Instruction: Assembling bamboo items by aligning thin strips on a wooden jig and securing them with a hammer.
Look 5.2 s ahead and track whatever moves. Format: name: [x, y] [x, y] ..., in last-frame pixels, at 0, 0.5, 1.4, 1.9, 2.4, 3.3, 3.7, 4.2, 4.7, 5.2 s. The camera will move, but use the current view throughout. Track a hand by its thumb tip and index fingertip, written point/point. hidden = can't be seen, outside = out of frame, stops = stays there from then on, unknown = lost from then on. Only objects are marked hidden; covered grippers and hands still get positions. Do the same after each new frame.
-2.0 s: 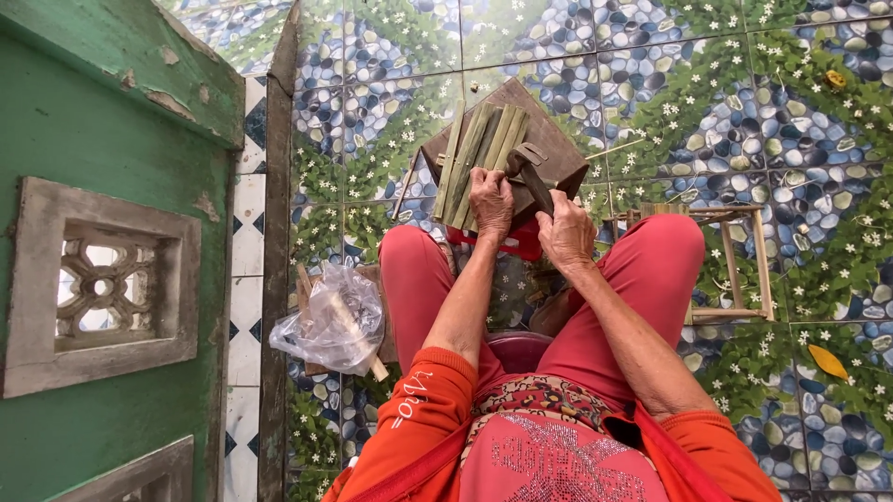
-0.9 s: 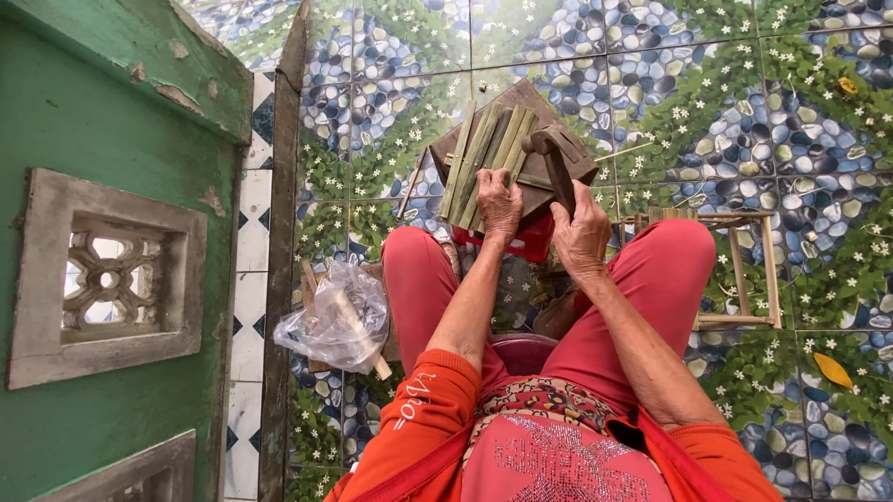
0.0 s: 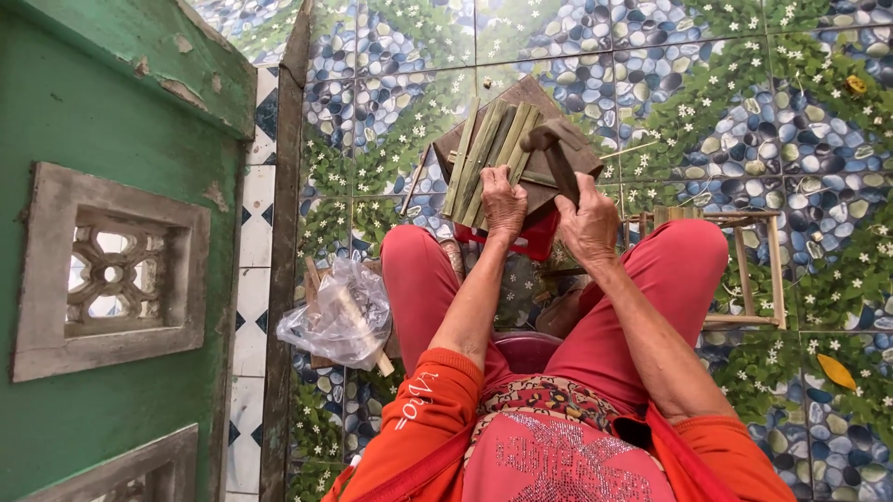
claw hammer with dark wooden handle: [562, 173] [571, 178] [570, 224] [568, 231] [575, 234] [572, 237] [571, 237] stops
left hand: [516, 188]/[509, 171] [514, 187]/[507, 169] [462, 204]/[463, 195] [487, 228]/[489, 228] [491, 225]/[488, 228] [488, 232]/[484, 229] [494, 224]/[487, 229] [504, 226]/[498, 233] [504, 231]/[499, 234] [500, 233]/[497, 235]
right hand: [559, 196]/[569, 183] [566, 205]/[576, 194] [553, 229]/[560, 221] [555, 235]/[559, 231] [563, 237]/[567, 235] [561, 241]/[564, 235] [560, 242]/[563, 239] stops

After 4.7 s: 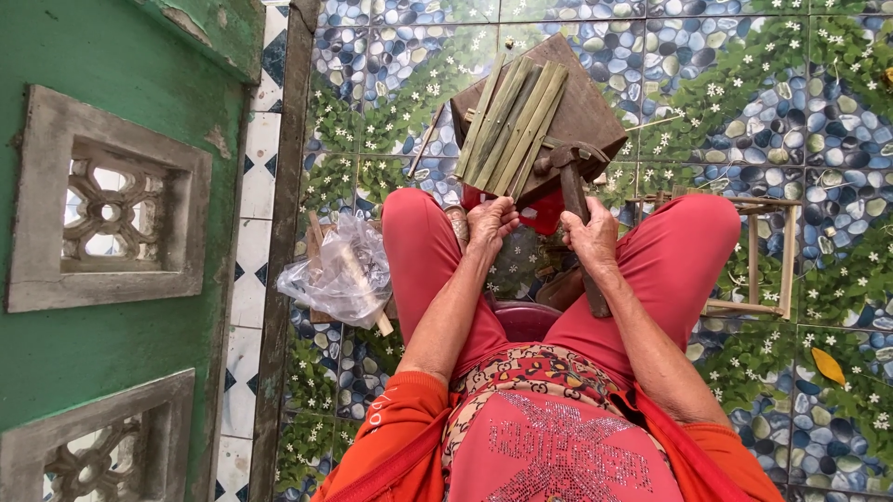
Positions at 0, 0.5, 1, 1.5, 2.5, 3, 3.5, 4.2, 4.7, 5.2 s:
claw hammer with dark wooden handle: [576, 208] [579, 209] [584, 205] [586, 195] [596, 223] [615, 265] [671, 250] [726, 230] [707, 221] [712, 241]
thin green bamboo strip: [540, 138] [540, 140] [546, 148] [559, 160] [501, 167] [526, 175] [527, 188] [550, 199] [566, 200] [574, 204]
left hand: [514, 199]/[509, 202] [510, 201]/[506, 202] [525, 215]/[525, 201] [549, 249]/[548, 238] [507, 177]/[522, 187] [525, 180]/[541, 191] [527, 189]/[540, 202] [548, 224]/[569, 208] [558, 232]/[585, 219] [576, 259]/[578, 208]
right hand: [565, 214]/[568, 210] [568, 214]/[571, 210] [558, 201]/[573, 199] [551, 197]/[575, 185] [574, 217]/[580, 204] [605, 272]/[591, 222] [629, 265]/[646, 204] [685, 231]/[678, 237] [652, 213]/[656, 228] [634, 247]/[641, 250]

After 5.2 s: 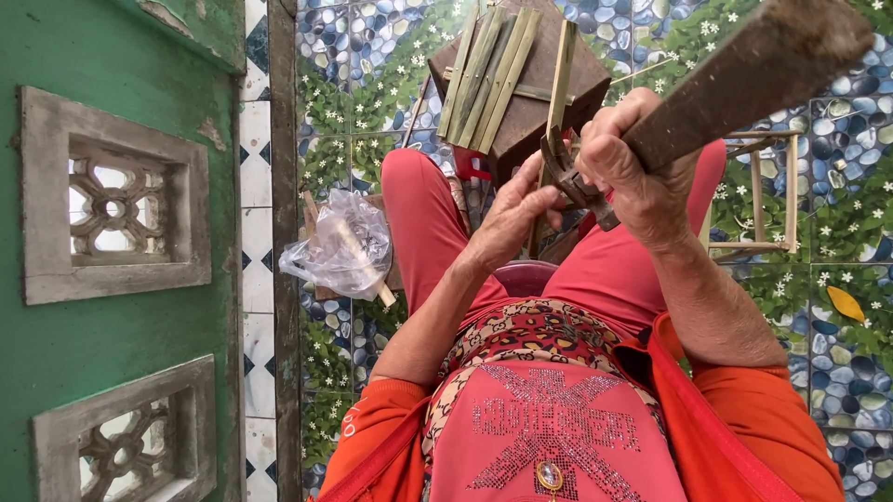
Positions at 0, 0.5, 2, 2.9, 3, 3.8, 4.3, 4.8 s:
claw hammer with dark wooden handle: [670, 125] [686, 140] [605, 150] [664, 135] [659, 139] [620, 130] [638, 107] [613, 107]
thin green bamboo strip: [553, 137] [555, 127] [554, 119] [540, 129] [545, 128] [569, 116] [552, 120] [554, 119]
left hand: [556, 189]/[558, 141] [543, 187]/[551, 143] [553, 168]/[545, 140] [541, 174]/[562, 176] [548, 179]/[562, 174] [547, 168]/[550, 158] [546, 172]/[548, 165] [537, 164]/[539, 161]
right hand: [593, 144]/[604, 149] [609, 151]/[621, 158] [545, 150]/[559, 168] [584, 144]/[598, 168] [579, 147]/[592, 170] [553, 122]/[560, 154] [571, 110]/[577, 137] [548, 108]/[557, 129]

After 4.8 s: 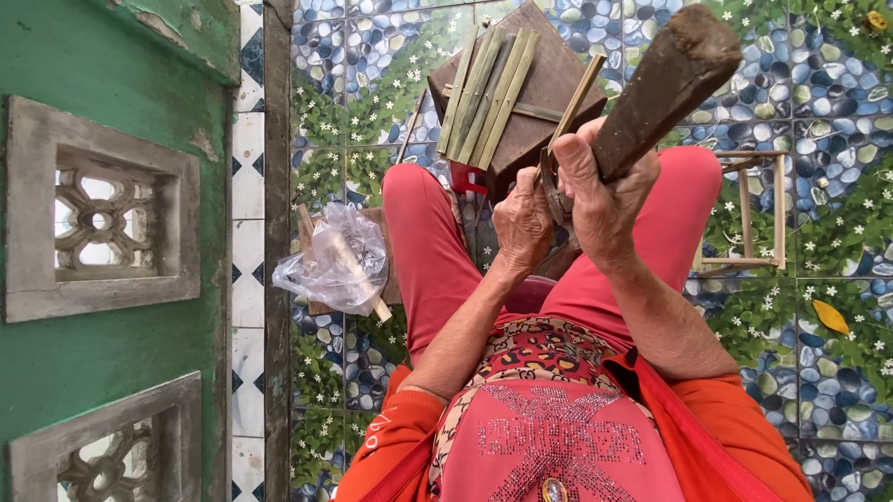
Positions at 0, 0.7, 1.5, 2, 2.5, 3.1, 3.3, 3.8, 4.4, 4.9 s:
claw hammer with dark wooden handle: [625, 134] [627, 124] [609, 143] [606, 136] [598, 114] [557, 155] [550, 153] [568, 154] [569, 156] [548, 152]
thin green bamboo strip: [558, 139] [571, 157] [544, 144] [565, 140] [556, 131] [534, 121] [525, 114] [521, 111] stops
left hand: [541, 183]/[542, 180] [558, 205]/[566, 190] [528, 188]/[555, 187] [542, 202]/[556, 203] [514, 210]/[526, 213] [513, 187]/[521, 193] [511, 176]/[518, 181] [497, 177]/[504, 179] [498, 171]/[505, 179] [492, 171]/[493, 171]
right hand: [561, 133]/[569, 154] [574, 120]/[581, 145] [560, 138]/[559, 130] [560, 128]/[565, 130] [560, 101]/[570, 110] [528, 155]/[532, 155] [519, 154]/[523, 152] [538, 158]/[538, 156] [539, 161]/[540, 160] [523, 162]/[523, 153]

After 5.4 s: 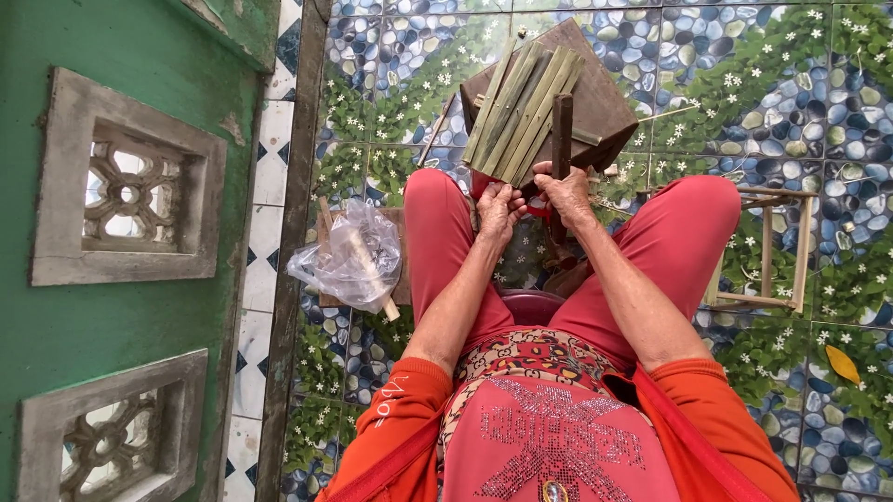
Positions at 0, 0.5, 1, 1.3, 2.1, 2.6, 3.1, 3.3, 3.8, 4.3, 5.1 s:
claw hammer with dark wooden handle: [561, 170] [558, 170] [561, 163] [561, 160] [560, 159] [559, 162] [580, 169] [570, 183] [591, 207] [597, 244] [598, 192]
left hand: [509, 184]/[509, 184] [510, 185]/[509, 185] [511, 180]/[509, 186] [511, 180]/[509, 186] [514, 178]/[510, 186] [512, 177]/[509, 185] [514, 205]/[507, 207] [557, 230]/[551, 211] [576, 245]/[575, 213] [560, 235]/[588, 220] [542, 184]/[540, 144]
right hand: [536, 178]/[536, 168] [535, 178]/[534, 166] [537, 167]/[542, 151] [536, 166]/[541, 149] [537, 167]/[541, 148] [536, 168]/[540, 148] [552, 173]/[552, 160] [539, 190]/[537, 176] [590, 162]/[590, 150] [631, 286]/[631, 268] [584, 222]/[589, 223]

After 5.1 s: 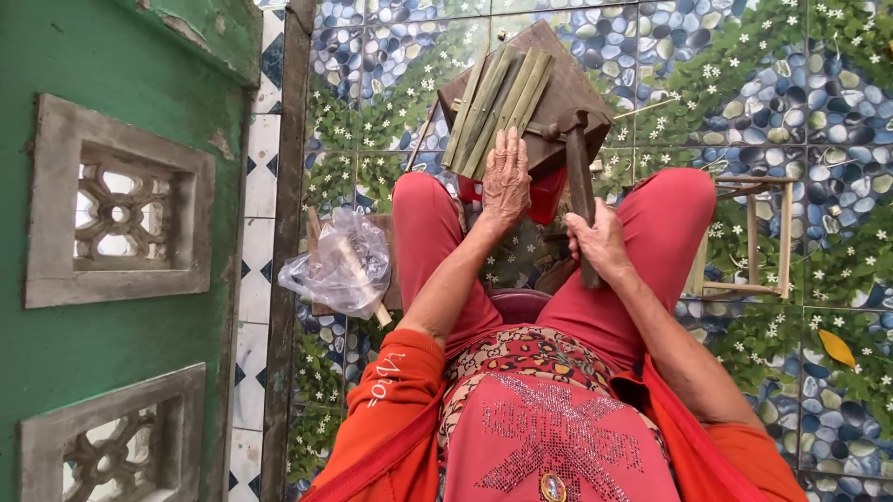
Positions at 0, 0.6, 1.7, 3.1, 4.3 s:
claw hammer with dark wooden handle: [580, 184] [563, 165] [554, 167] [558, 160] [548, 184]
left hand: [528, 180]/[522, 140] [516, 153]/[519, 134] [517, 158]/[518, 134] [516, 173]/[517, 136] [515, 176]/[516, 136]
right hand: [568, 215]/[574, 215] [554, 202]/[564, 200] [551, 204]/[563, 188] [548, 199]/[556, 192] [530, 206]/[534, 207]

